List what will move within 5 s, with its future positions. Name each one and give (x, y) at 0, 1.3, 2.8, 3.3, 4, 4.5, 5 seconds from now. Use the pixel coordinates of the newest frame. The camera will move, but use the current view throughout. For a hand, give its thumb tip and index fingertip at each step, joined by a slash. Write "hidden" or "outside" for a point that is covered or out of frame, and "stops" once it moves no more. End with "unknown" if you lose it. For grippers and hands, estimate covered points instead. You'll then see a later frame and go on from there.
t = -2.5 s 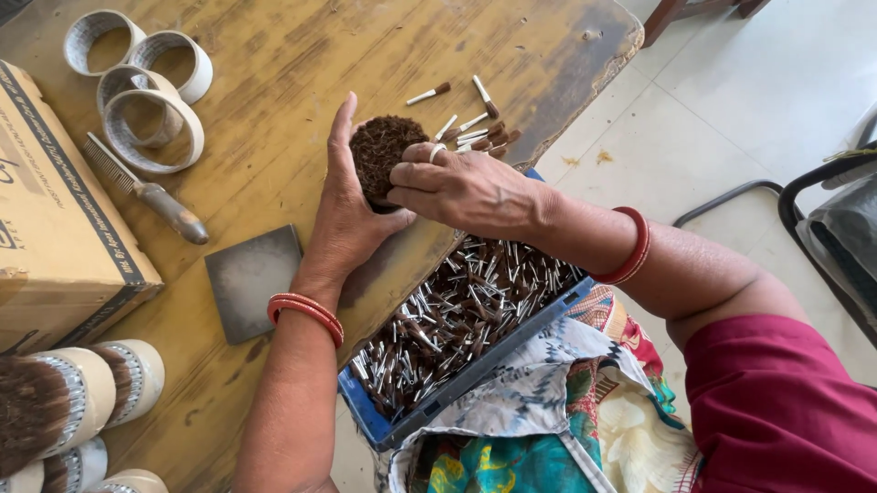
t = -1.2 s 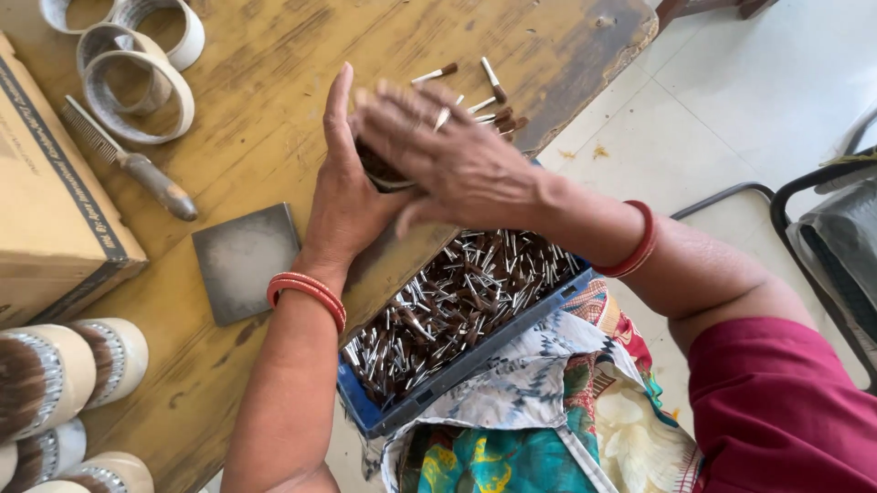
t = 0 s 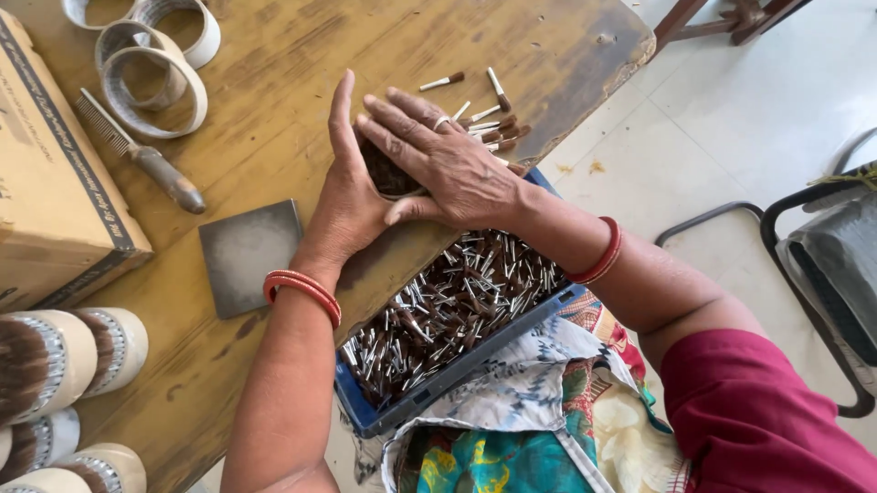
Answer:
round bundle of brown brush heads in a cardboard ring: (389, 162) (383, 147) (380, 156) (371, 140) stops
small brush head with silver ferrule: (443, 82) (443, 82) (443, 82) (435, 101) (427, 101) hidden hidden
left hand: (438, 191)/(349, 82) (418, 192)/(345, 79) (425, 176)/(328, 78) (413, 162)/(310, 81) (416, 166)/(318, 85) (417, 176)/(313, 85) (413, 174)/(316, 86)
right hand: (390, 223)/(367, 102) (412, 187)/(421, 180) (393, 240)/(361, 115) (438, 101)/(445, 94) (447, 95)/(450, 100) (417, 99)/(436, 116) (421, 128)/(426, 126)

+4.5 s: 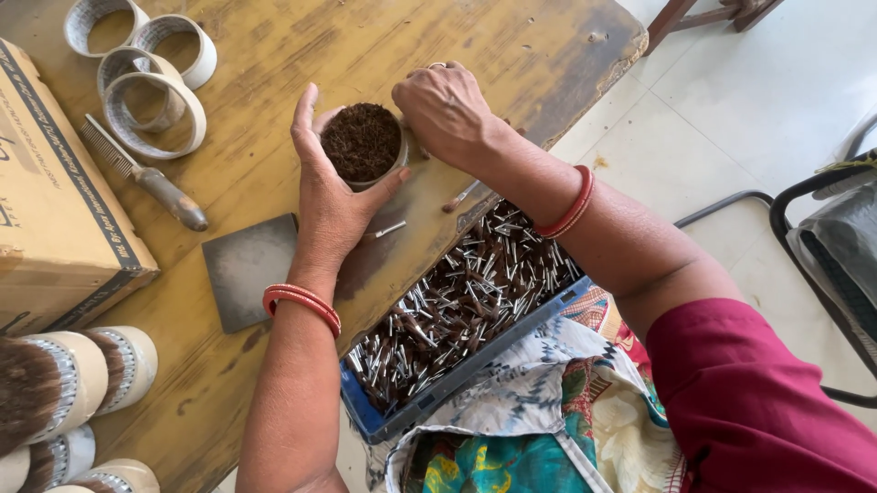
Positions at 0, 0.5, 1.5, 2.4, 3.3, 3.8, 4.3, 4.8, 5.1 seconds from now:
round bundle of brown brush heads in a cardboard ring: (363, 142) (363, 142) (379, 148) (375, 146) (378, 152) (396, 154) (395, 170) (386, 184) (389, 184)
small brush head with silver ferrule: (460, 197) (460, 197) (460, 197) (440, 181) hidden hidden hidden hidden hidden
left hand: (413, 176)/(305, 87) (409, 173)/(308, 88) (419, 184)/(355, 97) (424, 187)/(325, 78) (423, 191)/(328, 82) (406, 195)/(343, 94) (408, 205)/(359, 136) (390, 224)/(339, 149) (426, 230)/(367, 132)
right hand: (411, 96)/(431, 113) (416, 126)/(421, 124) (404, 144)/(404, 140) (442, 187)/(444, 174) (412, 168)/(410, 156) (420, 189)/(389, 71) (419, 210)/(377, 111) (422, 212)/(404, 131) (431, 226)/(396, 170)

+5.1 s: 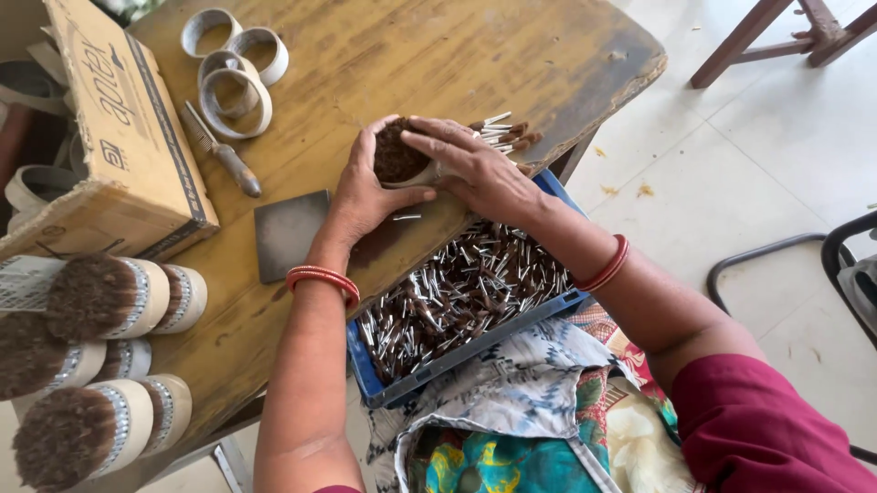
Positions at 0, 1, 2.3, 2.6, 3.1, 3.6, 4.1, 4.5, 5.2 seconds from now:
round bundle of brown brush heads in a cardboard ring: (403, 153) (405, 163) (393, 158) (402, 162) (404, 151) (394, 165) (363, 167) (360, 175) (344, 168)
left hand: (434, 198)/(390, 114) (449, 200)/(359, 96) (432, 189)/(337, 105) (441, 186)/(355, 98) (408, 175)/(381, 122) (404, 206)/(353, 135) (363, 209)/(342, 147) (363, 223)/(328, 144) (352, 214)/(325, 147)
right hand: (436, 190)/(405, 137) (399, 208)/(393, 105) (386, 209)/(368, 114) (393, 215)/(381, 116) (422, 183)/(394, 111) (411, 208)/(376, 120) (387, 200)/(348, 130) (390, 203)/(331, 133) (366, 201)/(324, 133)

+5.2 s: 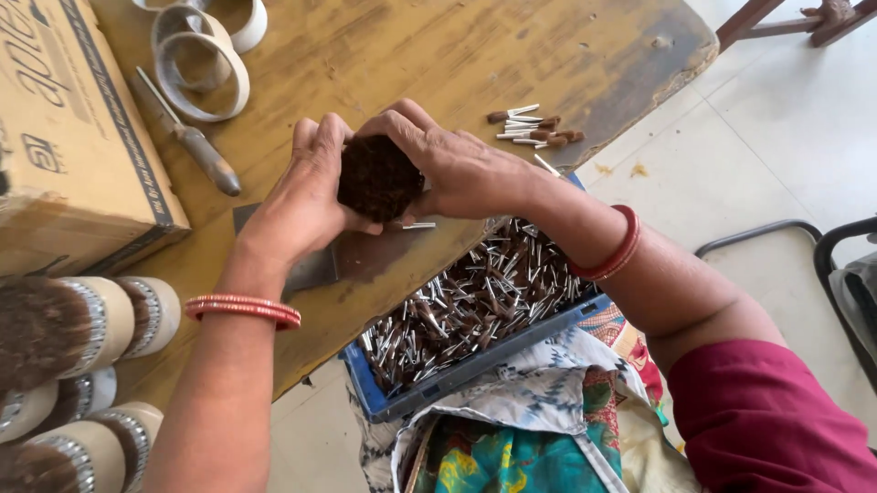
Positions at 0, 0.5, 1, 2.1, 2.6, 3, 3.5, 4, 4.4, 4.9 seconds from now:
round bundle of brown brush heads in a cardboard ring: (380, 178) (389, 195) (328, 273) (449, 202) (322, 224) (305, 228) (330, 254) (339, 265) (304, 243) (287, 283)
blue plastic crate of small brush heads: (473, 290) (473, 290) (473, 290) (473, 290) (473, 290) (473, 290) (501, 283) (507, 285) (501, 284) (489, 282)
small brush head with silver ferrule: (414, 226) (414, 226) (414, 226) (414, 226) (466, 289) hidden hidden hidden hidden hidden
left hand: (380, 230)/(354, 144) (380, 250)/(345, 210) (346, 318)/(275, 241) (427, 230)/(412, 159) (380, 256)/(298, 192) (352, 254)/(280, 203) (374, 273)/(306, 227) (370, 280)/(288, 239) (351, 260)/(264, 219) (339, 296)/(219, 266)
right hand: (406, 225)/(360, 135) (420, 216)/(396, 159) (364, 321)/(287, 239) (462, 254)/(431, 170) (486, 293)/(468, 276) (440, 307)/(418, 251) (424, 213)/(418, 176) (441, 229)/(444, 180) (437, 232)/(434, 193) (443, 213)/(435, 163)

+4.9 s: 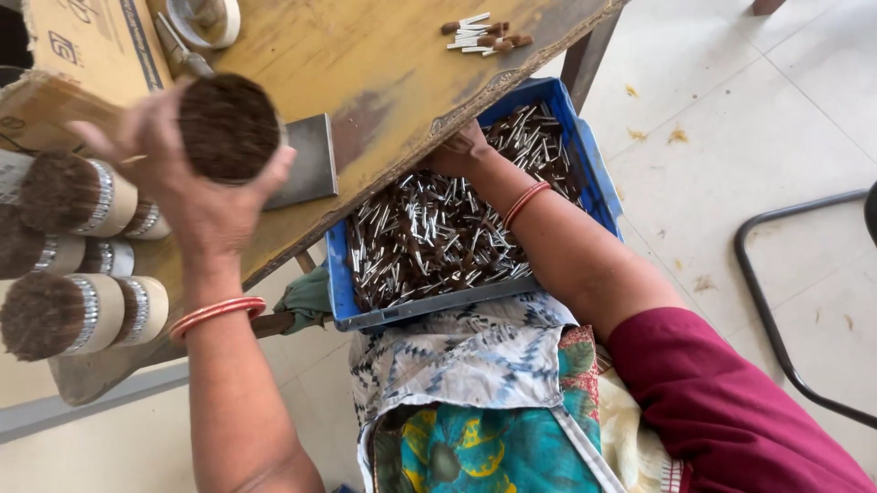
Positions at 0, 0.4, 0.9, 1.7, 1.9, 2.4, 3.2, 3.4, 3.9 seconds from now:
round bundle of brown brush heads in a cardboard ring: (229, 129) (220, 88) (265, 125) (262, 136) (270, 144) (281, 142) (260, 130) (198, 93) (259, 134)
blue plastic crate of small brush heads: (466, 208) (463, 193) (458, 192) (473, 195) (475, 192) (478, 194) (479, 202) (479, 178) (474, 194)
left hand: (281, 156)/(166, 96) (297, 131)/(191, 63) (302, 141)/(227, 100) (298, 144)/(228, 115) (311, 160)/(213, 116) (320, 152)/(244, 106) (319, 152)/(225, 90) (169, 131)/(116, 80) (301, 148)/(219, 115)
right hand: (424, 147)/(414, 99) (405, 139)/(409, 122) (405, 121)/(400, 126) (419, 125)/(420, 111) (426, 124)/(426, 114) (436, 124)/(433, 114) (436, 124)/(432, 106) (436, 112)/(431, 98) (432, 111)/(428, 91)

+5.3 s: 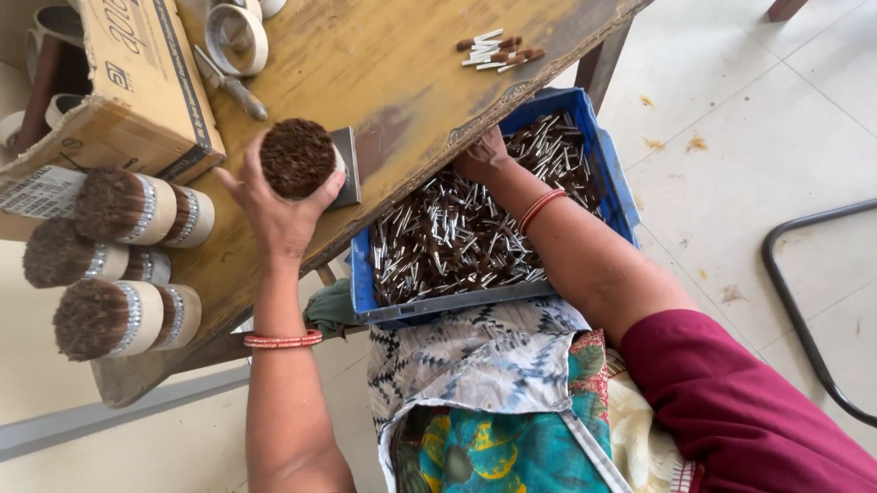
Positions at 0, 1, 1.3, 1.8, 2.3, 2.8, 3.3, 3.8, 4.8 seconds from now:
round bundle of brown brush heads in a cardboard ring: (300, 160) (289, 140) (290, 160) (289, 154) (299, 160) (298, 160) (283, 149) (292, 163) (270, 137)
left hand: (339, 174)/(272, 131) (289, 143)/(212, 111) (328, 172)/(240, 144) (325, 169)/(265, 135) (339, 175)/(260, 133) (339, 172)/(257, 138) (320, 164)/(249, 129) (338, 181)/(265, 128) (308, 143)/(233, 116)
right hand: (447, 133)/(448, 121) (443, 127)/(440, 115) (453, 122)/(451, 111) (454, 140)/(452, 125) (449, 129)/(441, 117) (501, 150)/(478, 110) (463, 97)/(450, 99) (453, 130)/(451, 113) (446, 118)/(442, 107)

